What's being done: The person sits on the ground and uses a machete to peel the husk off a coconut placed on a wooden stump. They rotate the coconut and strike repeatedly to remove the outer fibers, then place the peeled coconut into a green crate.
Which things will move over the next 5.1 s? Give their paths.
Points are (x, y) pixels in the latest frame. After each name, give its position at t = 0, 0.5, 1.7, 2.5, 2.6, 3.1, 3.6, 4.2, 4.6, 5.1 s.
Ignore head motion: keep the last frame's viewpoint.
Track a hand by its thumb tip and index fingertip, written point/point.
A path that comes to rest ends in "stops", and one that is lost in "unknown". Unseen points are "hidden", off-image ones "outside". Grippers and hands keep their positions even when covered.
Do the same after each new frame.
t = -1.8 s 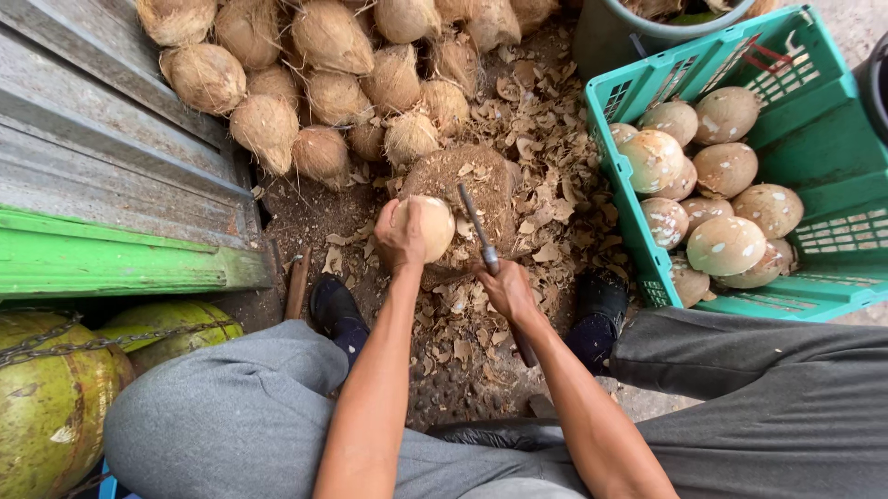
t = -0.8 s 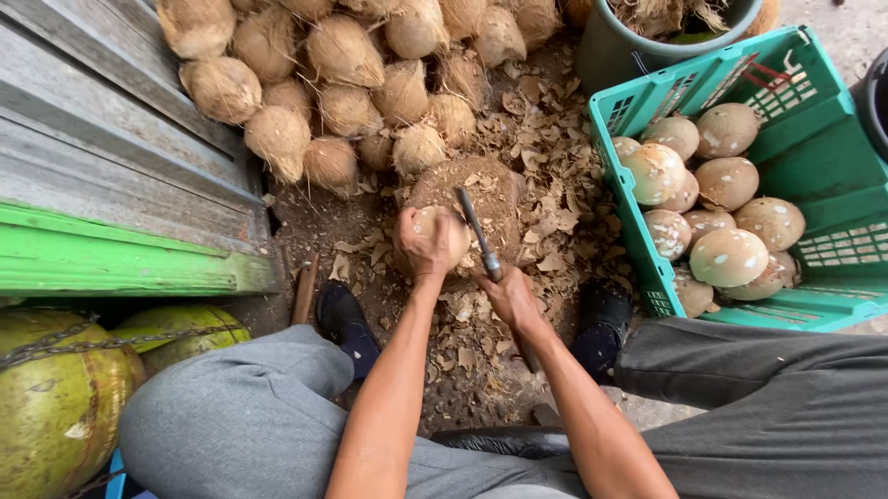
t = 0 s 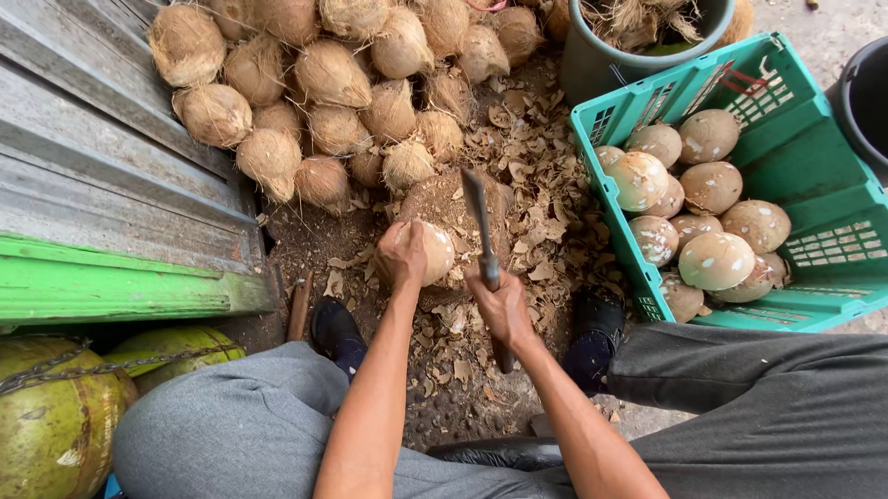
pale shelled coconut: (422, 252) (418, 254) (420, 261) (396, 273) (398, 271) (422, 256) (430, 255) (432, 258) (431, 256) (416, 252)
machete with wooden handle: (488, 265) (475, 274) (480, 281) (481, 280) (480, 278) (496, 270) (478, 286) (485, 281) (474, 282) (483, 271)
left hand: (417, 222)/(406, 225) (414, 225)/(404, 223) (444, 255)/(395, 230) (378, 245)/(372, 247) (382, 247)/(368, 253) (420, 224)/(407, 221) (413, 225)/(421, 238) (409, 225)/(417, 235) (412, 222)/(419, 236) (420, 234)/(402, 218)
right hand: (468, 275)/(484, 299) (461, 294)/(473, 308) (464, 295)/(476, 309) (467, 292)/(478, 305) (466, 292)/(478, 305) (479, 282)/(493, 299) (469, 294)/(482, 313) (475, 285)/(488, 307) (479, 290)/(484, 309) (471, 281)/(488, 307)

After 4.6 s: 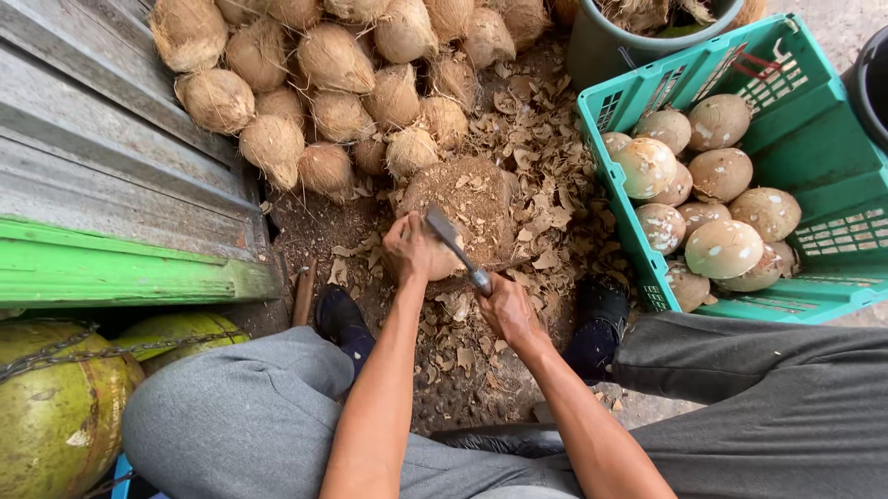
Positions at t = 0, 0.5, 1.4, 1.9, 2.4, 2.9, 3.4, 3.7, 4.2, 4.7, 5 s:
machete with wooden handle: (476, 274) (485, 263) (476, 276) (484, 273) (499, 261) (482, 275) (486, 279) (487, 281) (485, 273) (477, 267) (493, 259)
left hand: (414, 214)/(421, 228) (422, 226)/(404, 210) (414, 215)/(419, 221) (429, 217)/(425, 219) (426, 216)/(426, 217) (431, 224)/(423, 232) (438, 224)/(429, 230) (434, 225)/(415, 225) (427, 220)/(416, 221) (428, 224)/(414, 227) (415, 229)/(412, 224)

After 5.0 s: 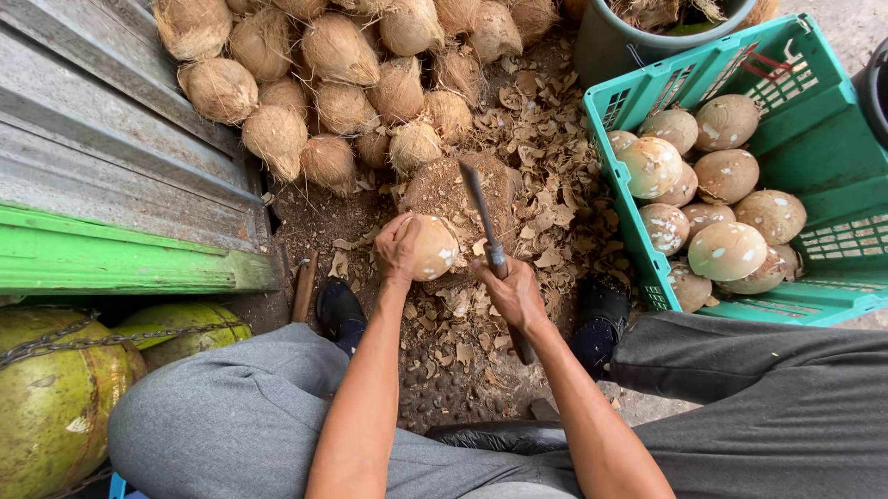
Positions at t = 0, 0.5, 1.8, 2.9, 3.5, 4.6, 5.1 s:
machete with wooden handle: (495, 255) (485, 266) (481, 264) (484, 266) (492, 254) (478, 258) (477, 260)
left hand: (417, 223)/(414, 218) (425, 217)/(427, 223) (423, 214)/(424, 219) (430, 214)/(420, 232) (431, 209)/(417, 205) (414, 206)/(414, 210) (412, 208)/(414, 213)
right hand: (476, 263)/(496, 285) (471, 273)/(486, 297) (469, 279)/(481, 297) (473, 281)/(477, 296) (474, 266)/(488, 286) (458, 276)/(468, 294) (464, 274)/(466, 287)

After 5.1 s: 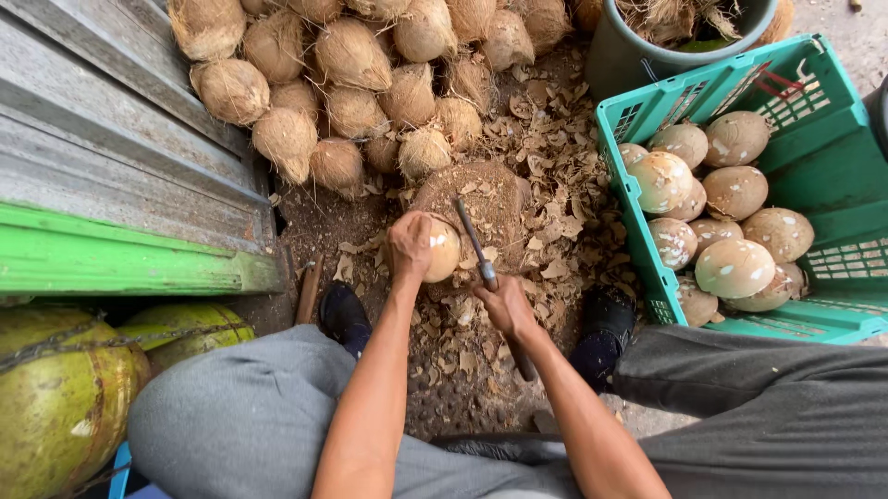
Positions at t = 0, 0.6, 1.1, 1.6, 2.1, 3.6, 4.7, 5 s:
machete with wooden handle: (486, 270) (497, 256) (482, 273) (510, 257) (489, 270) (489, 280) (484, 277) (469, 275)
left hand: (422, 217)/(424, 222) (424, 217)/(423, 222) (463, 251)/(412, 217) (427, 224)/(416, 222) (434, 218)/(426, 221) (440, 222)/(430, 221) (412, 226)/(414, 226) (414, 219)/(421, 231)
right hand: (472, 285)/(474, 298) (481, 268)/(496, 285) (467, 284)/(470, 300) (495, 270)/(507, 286) (474, 278)/(488, 297) (477, 291)/(493, 306) (476, 290)/(484, 303) (459, 285)/(475, 303)

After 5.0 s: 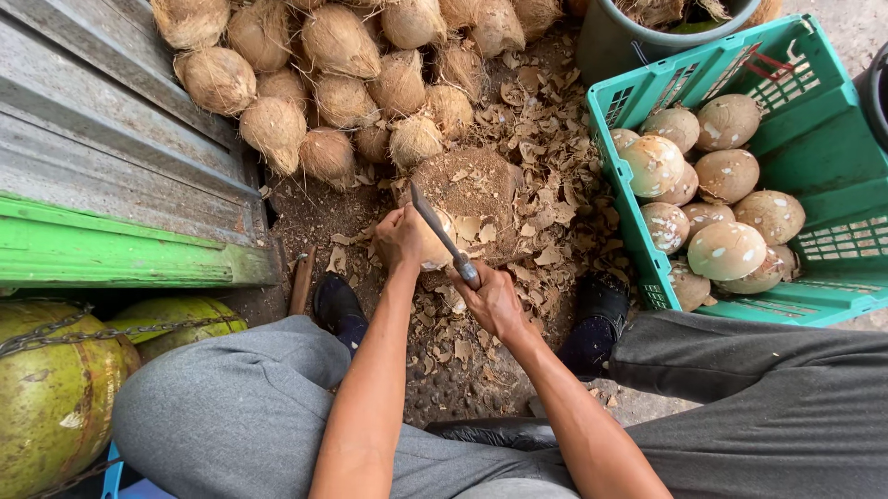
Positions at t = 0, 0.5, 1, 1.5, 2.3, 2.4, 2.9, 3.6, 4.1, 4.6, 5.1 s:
machete with wooden handle: (463, 265) (476, 266) (480, 270) (479, 264) (489, 268) (493, 261) (484, 268) (485, 258) (487, 262) (481, 260) (493, 261)
left hand: (407, 210)/(415, 222) (417, 210)/(418, 216) (420, 210)/(422, 230) (423, 206)/(424, 217) (420, 213)/(416, 215) (415, 221)/(415, 215) (403, 218)/(408, 235) (411, 214)/(412, 237) (402, 216)/(409, 235) (405, 216)/(414, 233) (413, 225)/(410, 248)
right hand: (454, 275)/(471, 293) (467, 271)/(481, 294) (467, 276)/(476, 296) (467, 277)/(476, 299) (476, 279)/(486, 294) (482, 276)/(489, 289) (475, 274)/(485, 295) (468, 271)/(487, 292) (474, 276)/(475, 291) (475, 280)/(478, 287) (479, 272)/(490, 289)

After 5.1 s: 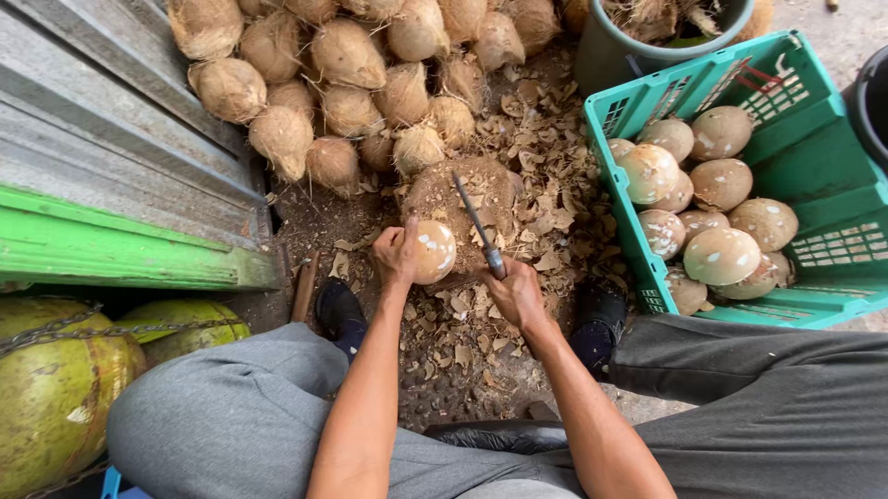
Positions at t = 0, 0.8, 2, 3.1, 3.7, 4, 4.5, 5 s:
pale shelled coconut: (425, 251) (430, 231) (432, 229) (440, 232) (441, 231) (437, 230) (451, 224) (451, 230)
machete with wooden handle: (493, 258) (489, 260) (487, 261) (493, 255) (503, 253) (496, 261) (507, 248) (517, 247)
left hand: (413, 221)/(410, 244) (467, 243)/(423, 201) (459, 259)/(416, 199) (458, 268)/(433, 200) (469, 266)/(428, 193) (467, 256)/(417, 188) (475, 259)/(430, 193) (475, 258)/(433, 195)
right hand: (479, 268)/(490, 285) (480, 282)/(498, 295) (481, 273)/(490, 292) (481, 264)/(496, 284) (490, 269)/(503, 286) (485, 271)/(505, 291) (498, 259)/(510, 281) (500, 259)/(511, 275)

